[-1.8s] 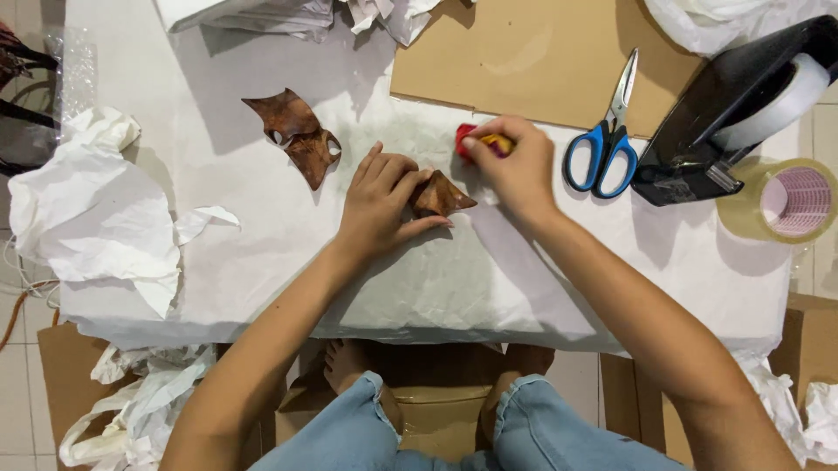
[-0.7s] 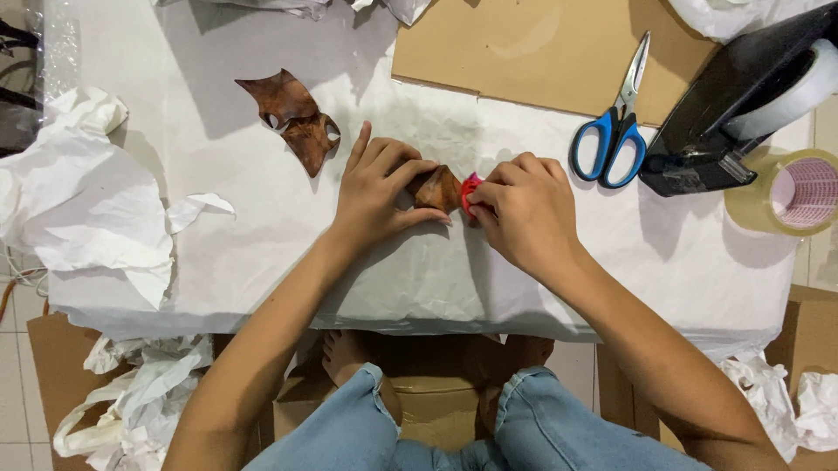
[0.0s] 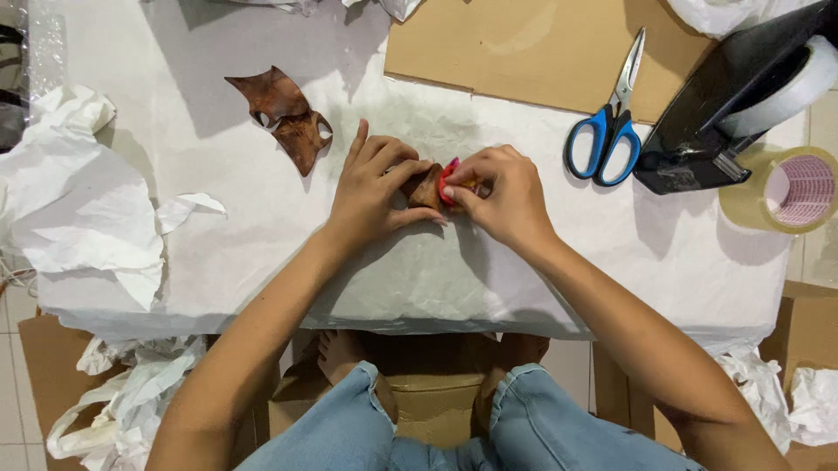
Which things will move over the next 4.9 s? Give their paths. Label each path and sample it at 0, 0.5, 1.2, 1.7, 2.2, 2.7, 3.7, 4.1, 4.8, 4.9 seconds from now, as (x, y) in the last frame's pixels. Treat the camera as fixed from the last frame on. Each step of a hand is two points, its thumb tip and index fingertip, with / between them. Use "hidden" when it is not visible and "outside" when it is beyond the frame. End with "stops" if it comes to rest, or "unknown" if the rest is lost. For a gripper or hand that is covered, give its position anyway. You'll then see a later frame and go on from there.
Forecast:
brown pointed leather piece: (424, 187) (439, 192) (434, 188) (436, 205) (436, 205) (436, 205) (450, 206) (438, 207) (446, 189) (447, 187)
red patterned cloth: (452, 184) (485, 138) (472, 194) (518, 170) stops
left hand: (448, 218)/(429, 166) (449, 218)/(431, 168) (448, 212)/(425, 167) (411, 170)/(401, 171) (410, 183)/(385, 199) (409, 179)/(420, 176) (429, 227)/(461, 182) (441, 229)/(441, 181) (454, 210)/(458, 161) (455, 209)/(458, 153)
right hand: (450, 194)/(453, 184) (467, 144)/(473, 126) (475, 197)/(469, 199) (514, 165)/(516, 159) stops

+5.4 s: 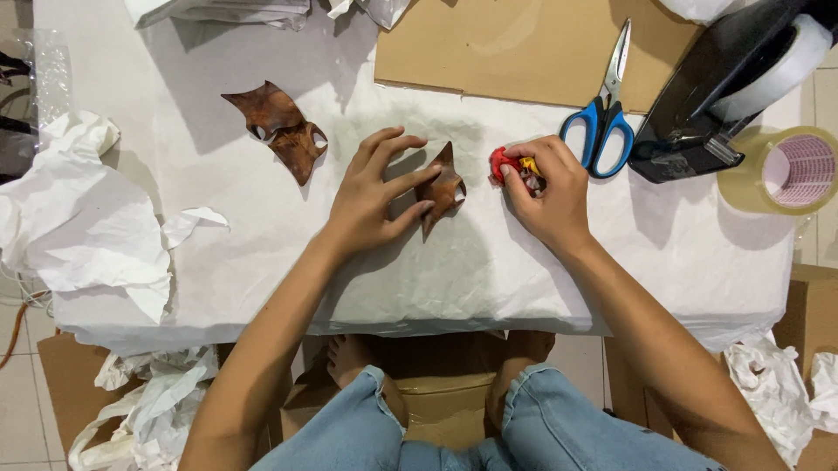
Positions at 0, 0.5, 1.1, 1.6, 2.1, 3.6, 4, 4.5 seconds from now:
red patterned cloth: (511, 166) (486, 160) (450, 155) (450, 180) (444, 158) (464, 248) (442, 191) (433, 233)
right hand: (503, 162)/(506, 155) (487, 169)/(482, 153) (457, 159)/(446, 157) (457, 188)/(447, 177) (448, 151)/(440, 134) (468, 213)/(454, 210) (439, 207)/(434, 185) (432, 242)/(423, 220)

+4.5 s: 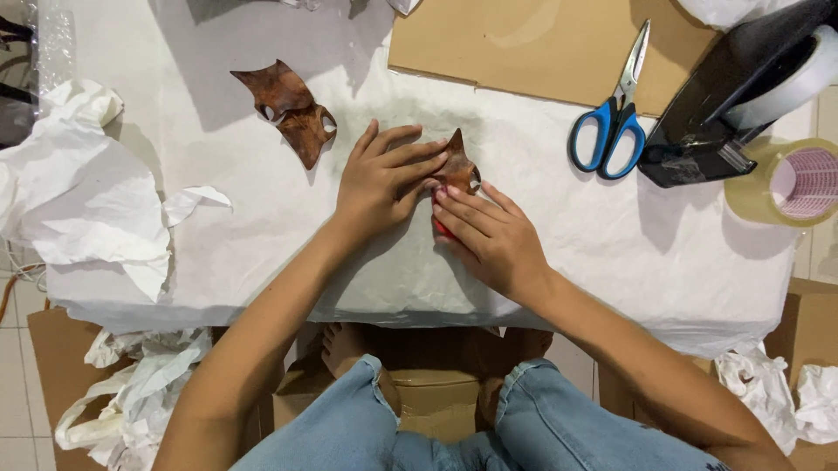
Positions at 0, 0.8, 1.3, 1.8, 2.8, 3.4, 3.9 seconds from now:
brown pointed leather piece: (456, 170) (463, 168) (472, 157) (470, 159) (460, 155) (466, 161) (458, 162)
red patterned cloth: (441, 222) (487, 184) (516, 165) (496, 162) (486, 156) (511, 139) (488, 149)
left hand: (442, 181)/(446, 161) (444, 188)/(434, 180) (432, 173)/(452, 167) (426, 170)/(441, 168) (426, 166)/(436, 170) (426, 173)/(434, 173) (420, 168)/(430, 175)
right hand: (440, 232)/(432, 209) (499, 197)/(487, 203) (504, 164)/(500, 166) (494, 178)/(487, 174) (465, 213)/(485, 158) (508, 167)/(503, 142) (482, 186)/(476, 169)

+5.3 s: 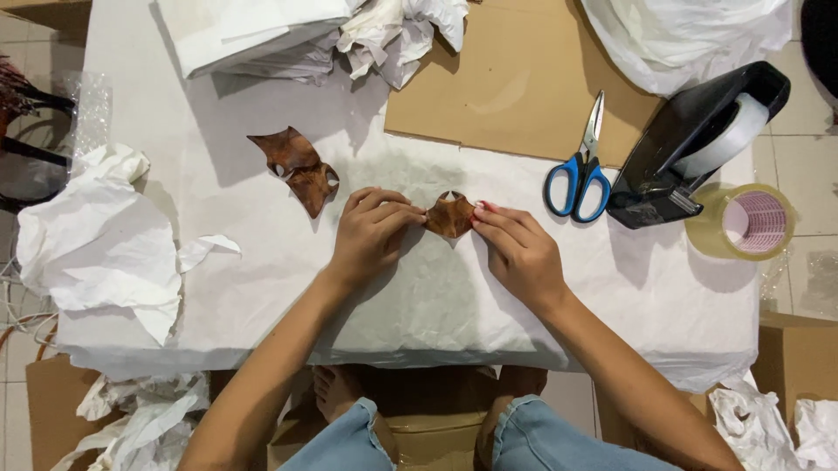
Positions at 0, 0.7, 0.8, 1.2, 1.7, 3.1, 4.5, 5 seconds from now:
red patterned cloth: (478, 211) (488, 209) (489, 210) (464, 202) (473, 223) (429, 223) (470, 240) (532, 198)
left hand: (409, 219)/(423, 223) (415, 221)/(424, 221) (418, 222)/(425, 216) (421, 222)/(426, 220) (416, 218)/(424, 224) (420, 226)/(417, 217) (426, 230)/(436, 227) (417, 216)/(415, 210)
right hand: (487, 224)/(468, 224) (493, 213)/(485, 201) (491, 213)/(483, 203) (477, 209)/(466, 202) (476, 238)/(470, 232) (439, 230)/(433, 222) (473, 244)/(461, 233) (540, 205)/(545, 185)

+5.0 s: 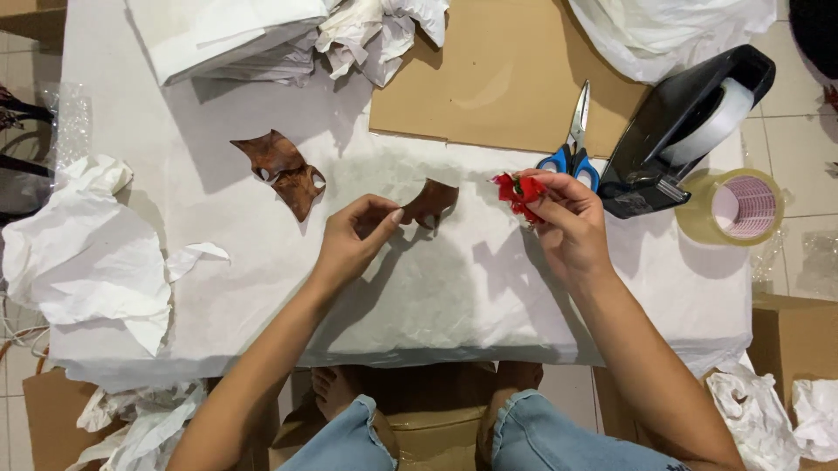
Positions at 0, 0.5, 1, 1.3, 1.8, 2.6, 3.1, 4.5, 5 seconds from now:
brown pointed leather piece: (429, 203) (397, 167) (422, 216) (418, 219) (422, 219) (421, 221) (437, 206) stops
red patterned cloth: (520, 194) (475, 201) (436, 200) (424, 202) (439, 203) (425, 197) (409, 214) (440, 229) (440, 220)
left hand: (405, 216)/(402, 210) (394, 201)/(386, 207) (400, 221)/(400, 228) (411, 228)/(401, 228) (413, 229)/(401, 229) (409, 228)/(403, 232) (399, 224)/(401, 230) (420, 240)/(426, 207) (417, 238)/(424, 212)
right hand: (527, 200)/(532, 179) (482, 213)/(481, 189) (447, 211)/(438, 192) (443, 216)/(426, 201) (457, 220)/(441, 208) (442, 214)/(433, 189) (422, 233)/(406, 215) (447, 233)/(447, 231) (451, 230)/(447, 223)

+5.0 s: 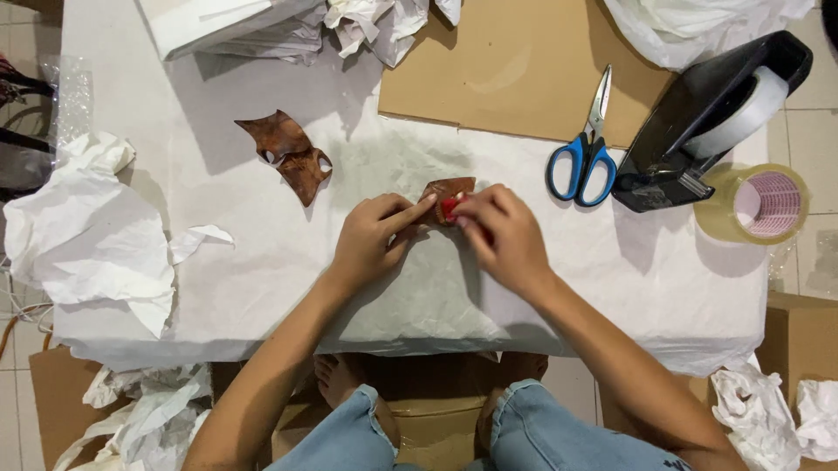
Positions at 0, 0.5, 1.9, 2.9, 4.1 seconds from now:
brown pointed leather piece: (444, 196) (448, 197) (436, 210) (432, 215) (424, 213)
red patterned cloth: (452, 207) (461, 212) (448, 222) (448, 225) (439, 214)
left hand: (428, 225)/(436, 198) (428, 227)/(436, 202) (418, 219)/(418, 214) (413, 219)/(416, 217) (412, 220)/(413, 218)
right hand: (463, 217)/(459, 210) (466, 222)/(455, 221) (445, 222)/(443, 208) (452, 223)/(443, 218) (439, 221)/(436, 207)

